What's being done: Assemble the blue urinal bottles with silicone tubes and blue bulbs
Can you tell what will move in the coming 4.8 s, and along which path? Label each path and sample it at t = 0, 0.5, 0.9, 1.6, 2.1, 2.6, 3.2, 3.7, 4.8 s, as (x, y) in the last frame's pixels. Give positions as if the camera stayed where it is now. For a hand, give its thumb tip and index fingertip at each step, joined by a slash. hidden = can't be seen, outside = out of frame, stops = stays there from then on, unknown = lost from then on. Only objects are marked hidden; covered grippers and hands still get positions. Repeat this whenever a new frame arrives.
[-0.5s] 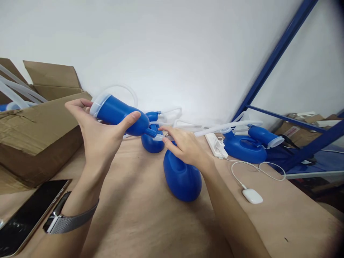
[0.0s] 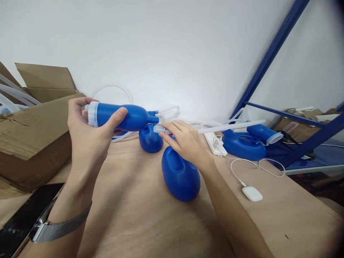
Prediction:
blue bulb receiver: (121, 117) (124, 121) (121, 121) (119, 124) (125, 127) (131, 126) (132, 128) (132, 125) (122, 118)
translucent silicone tube: (239, 125) (239, 127) (241, 128) (236, 128) (233, 125) (235, 123) (245, 122) (246, 130) (232, 121)
metal spring hose clamp: hidden hidden hidden hidden hidden hidden hidden (179, 132) (173, 123)
left hand: (125, 110)/(102, 102) (126, 113)/(102, 107) (124, 113)/(102, 108) (128, 121)/(109, 111) (138, 129)/(114, 110) (139, 126)/(120, 114) (141, 128)/(122, 118) (141, 126)/(119, 111) (127, 116)/(108, 105)
right hand: (160, 133)/(159, 127) (162, 132)/(163, 126) (163, 130)/(162, 125) (165, 132)/(159, 127) (170, 139)/(161, 133) (166, 137)/(165, 129) (167, 139)/(168, 133) (169, 136)/(164, 126) (167, 127)/(157, 130)

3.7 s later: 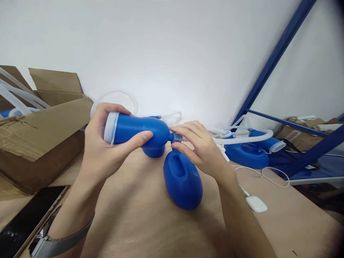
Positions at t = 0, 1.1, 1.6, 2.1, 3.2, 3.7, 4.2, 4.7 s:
blue bulb receiver: (139, 130) (130, 124) (130, 124) (132, 124) (142, 127) (143, 127) (110, 118) (105, 120)
translucent silicone tube: (250, 139) (236, 130) (236, 130) (235, 130) (236, 125) (241, 123) (237, 118) (233, 120)
metal spring hose clamp: (184, 139) (178, 130) (180, 129) (177, 130) (173, 126) (173, 125) (145, 113) (141, 124)
left hand: (148, 132)/(128, 117) (135, 122)/(117, 111) (134, 122)/(119, 111) (136, 122)/(121, 113) (146, 125)/(131, 118) (148, 123)/(131, 119) (111, 109)/(92, 108) (100, 109)/(93, 105)
right hand: (174, 143)/(170, 132) (172, 133)/(162, 135) (177, 134)/(162, 138) (176, 134)/(167, 143) (172, 128)/(171, 141) (174, 126)/(169, 139) (215, 111)/(204, 113) (261, 107)/(267, 105)

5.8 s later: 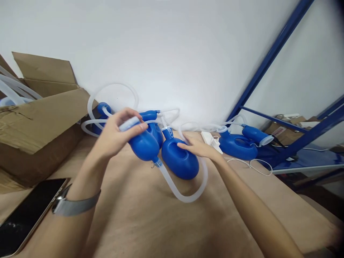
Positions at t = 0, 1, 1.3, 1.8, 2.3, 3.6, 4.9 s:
blue bulb receiver: (142, 142) (171, 148) (180, 147) (195, 132) (186, 117) (182, 118) (182, 118)
blue urinal bottle: hidden (181, 177) (182, 177) (190, 153) (182, 135) (185, 134) (185, 134)
translucent silicone tube: (198, 193) (196, 185) (199, 180) (205, 154) (178, 129) (210, 165) (210, 165)
metal spring hose clamp: (156, 163) (191, 146) (199, 142) (211, 132) hidden hidden hidden
blue bulb receiver: (148, 115) (148, 115) (148, 115) (148, 115) (148, 115) hidden (149, 139)
blue urinal bottle: (155, 133) (155, 133) (155, 133) (155, 133) (155, 133) (154, 176) (177, 168)
translucent silicone tube: (91, 133) (91, 133) (91, 133) (91, 133) (91, 133) hidden (110, 144)
left hand: (148, 125)/(141, 121) (164, 130)/(163, 140) (180, 142)/(167, 141) (167, 137)/(162, 136) (150, 126)/(149, 130) unknown

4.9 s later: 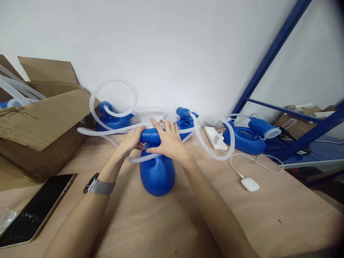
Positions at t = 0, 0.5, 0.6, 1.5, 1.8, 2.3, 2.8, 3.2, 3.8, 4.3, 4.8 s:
blue bulb receiver: (151, 135) (138, 133) (140, 131) (162, 132) (166, 130) (182, 129) (162, 141) (168, 134) (175, 141) (178, 132) (167, 133)
translucent silicone tube: (110, 139) (143, 155) (147, 151) (211, 139) (211, 137) (227, 132) (208, 139) (219, 137) (224, 127) (226, 130) (221, 132)
clear plastic cap: hidden hidden hidden (138, 126) (137, 126) (123, 152) stops
white silicone ring: hidden hidden hidden (148, 128) (156, 126) (173, 125) (154, 141) (160, 131) (159, 140) (133, 152) (132, 161)
left hand: (146, 125)/(147, 131) (133, 116)/(129, 127) (133, 115)/(129, 127) (134, 113)/(142, 122) (144, 122)/(140, 121) (130, 154)/(127, 146) (154, 143)/(152, 144) (164, 136)/(159, 137) (163, 146)/(152, 147) (132, 158)/(131, 156) (160, 139)/(160, 120)
right hand: (147, 148)/(150, 120) (167, 142)/(161, 126) (171, 140)/(163, 125) (156, 137)/(155, 120) (160, 138)/(161, 118) (176, 140)/(175, 118) (165, 147)/(161, 134) (167, 140)/(165, 125) (174, 147)/(164, 129) (173, 140)/(171, 120) (163, 141)/(159, 120)

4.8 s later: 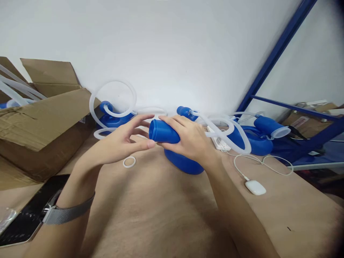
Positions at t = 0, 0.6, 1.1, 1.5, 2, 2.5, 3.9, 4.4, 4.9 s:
blue bulb receiver: (166, 133) (136, 119) (139, 121) (140, 121) (138, 117) (144, 121) (157, 129) (155, 132) (150, 126)
translucent silicone tube: (223, 132) (219, 114) (220, 113) (221, 113) (220, 110) (243, 107) (230, 112) (228, 112) (218, 117)
metal spring hose clamp: hidden (167, 114) (170, 115) (171, 116) (174, 112) (200, 112) (212, 116) (209, 115) (202, 115)
left hand: (156, 140)/(158, 119) (122, 105)/(122, 112) (127, 107)/(129, 114) (130, 109)/(131, 114) (129, 109)/(126, 108) (136, 115)/(138, 110) (152, 135)/(149, 122) (150, 119)/(145, 134) (146, 117)/(143, 117)
right hand: (160, 141)/(157, 119) (167, 118)/(164, 130) (168, 119)/(162, 121) (170, 119)/(164, 123) (172, 114)/(169, 119) (217, 95)/(202, 99) (216, 108)/(213, 113) (210, 106)/(208, 114) (204, 106)/(193, 109)

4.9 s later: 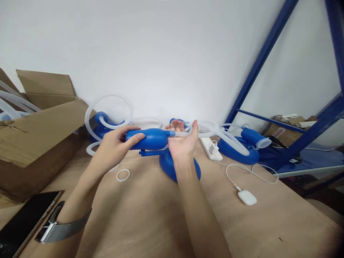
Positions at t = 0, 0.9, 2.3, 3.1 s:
blue bulb receiver: (147, 139) (143, 148) (135, 139) (119, 147)
translucent silicone tube: (208, 132) (208, 125) hidden (215, 152)
metal spring hose clamp: (195, 129) (184, 129) hidden hidden
left hand: (143, 131)/(140, 130) (147, 131)/(141, 146) (137, 130)/(129, 128) (125, 135)/(118, 133)
right hand: (196, 120)/(187, 123) (185, 118)/(184, 125) unknown

